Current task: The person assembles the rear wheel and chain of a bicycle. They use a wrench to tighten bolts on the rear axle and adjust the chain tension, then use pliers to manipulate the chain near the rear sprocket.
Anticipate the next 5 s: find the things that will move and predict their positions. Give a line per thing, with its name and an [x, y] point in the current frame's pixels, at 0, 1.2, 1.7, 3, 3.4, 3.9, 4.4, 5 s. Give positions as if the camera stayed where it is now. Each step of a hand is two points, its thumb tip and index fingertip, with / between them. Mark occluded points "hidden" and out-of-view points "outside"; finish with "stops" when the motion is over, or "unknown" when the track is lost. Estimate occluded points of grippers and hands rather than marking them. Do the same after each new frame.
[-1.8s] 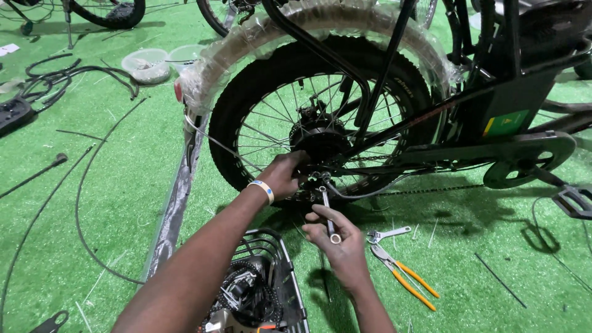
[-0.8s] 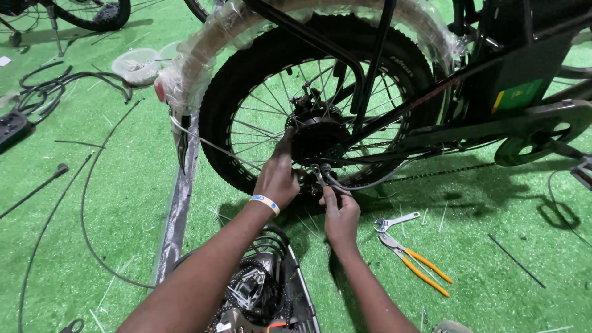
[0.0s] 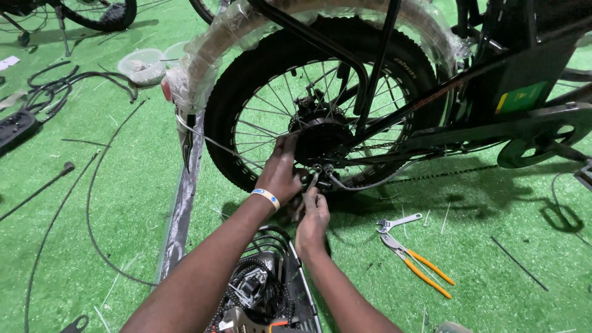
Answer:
silver double-ended ring wrench: [312, 185] [341, 201] [338, 184] [322, 151] [294, 171] [333, 151] [298, 162] [330, 153]
left hand: [299, 176]/[295, 135] [283, 178]/[291, 134] [291, 178]/[291, 140] stops
right hand: [316, 183]/[306, 198] [342, 215]/[335, 189] [332, 176]/[344, 172] [300, 162]/[311, 174] [296, 172]/[295, 173] [329, 153]/[323, 165] [300, 164]/[299, 167] [328, 151]/[321, 160]

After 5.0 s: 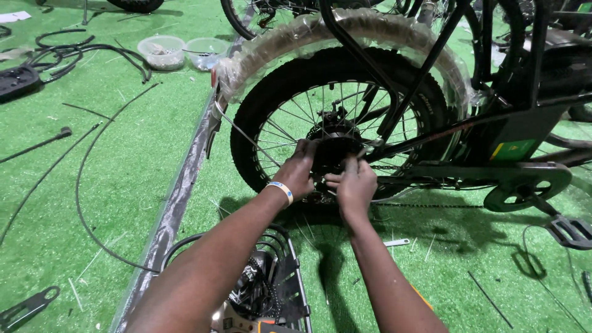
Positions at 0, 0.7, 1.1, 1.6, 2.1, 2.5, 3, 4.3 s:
silver double-ended ring wrench: [353, 160] [354, 171] [317, 164] [367, 176] [325, 172] [348, 158] [354, 181] [334, 175]
left hand: [309, 177]/[315, 143] [309, 177]/[317, 141] [313, 185]/[313, 168] [309, 178]/[316, 141] stops
right hand: [353, 158]/[343, 165] [346, 164]/[340, 179] [317, 170]/[320, 174] [370, 172]/[357, 172] [326, 170]/[320, 175] [339, 161]/[333, 172] [357, 172]/[346, 183] [332, 172]/[326, 174]

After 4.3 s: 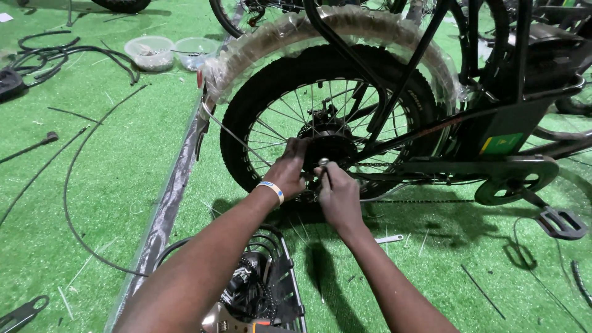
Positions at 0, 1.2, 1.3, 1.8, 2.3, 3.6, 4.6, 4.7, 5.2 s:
silver double-ended ring wrench: [326, 173] [316, 174] [304, 172] [350, 169] [353, 170] [354, 165] [342, 161] [353, 174] [341, 167]
left hand: [305, 177]/[305, 140] [303, 178]/[302, 143] [302, 191]/[304, 149] [303, 176]/[302, 155] [303, 178]/[302, 155] [300, 180]/[300, 153] [298, 179]/[307, 141] stops
right hand: [324, 170]/[318, 172] [314, 173]/[313, 178] [306, 178]/[309, 179] [358, 161]/[344, 163] [358, 161]/[348, 169] [358, 155]/[349, 163] [336, 159]/[326, 171] [359, 168]/[344, 170] [334, 164]/[329, 181]

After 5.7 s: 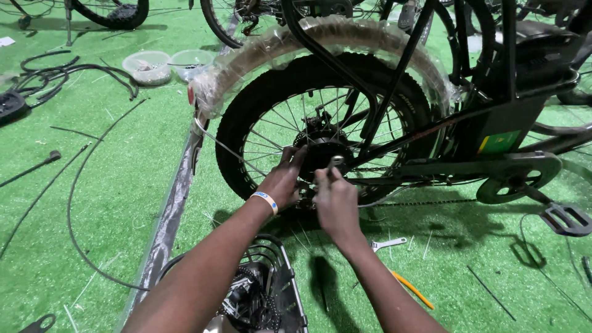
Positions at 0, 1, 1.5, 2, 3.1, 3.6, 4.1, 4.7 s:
silver double-ended ring wrench: [330, 171] [348, 181] [303, 173] [312, 166] [322, 177] [303, 169] [298, 163] [349, 163]
left hand: [296, 189]/[304, 147] [290, 189]/[301, 149] [295, 191]/[299, 171] [296, 190]/[297, 162] [298, 187]/[302, 150] [301, 196]/[300, 174] [298, 187]/[294, 179] [304, 189]/[300, 158]
right hand: [316, 171]/[312, 188] [351, 176]/[339, 180] [304, 177]/[306, 184] [313, 172]/[307, 172] [319, 178]/[314, 185] [305, 176]/[310, 178] [303, 173]/[312, 174] [340, 163]/[333, 179]

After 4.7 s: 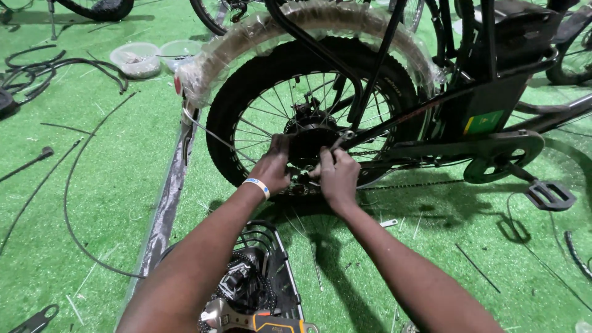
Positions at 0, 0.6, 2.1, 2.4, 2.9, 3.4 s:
silver double-ended ring wrench: [333, 148] [334, 150] [326, 153] [338, 161] [335, 165] [335, 160]
left hand: [291, 176]/[287, 147] [286, 175]/[284, 147] [284, 177]/[282, 141] [286, 172]/[284, 135] [287, 175]/[286, 144] [282, 177]/[289, 135]
right hand: [324, 149]/[318, 165] [324, 154]/[323, 151] [317, 152]/[315, 155] [327, 167]/[337, 159] [333, 173]/[333, 163] [327, 168]/[332, 156]

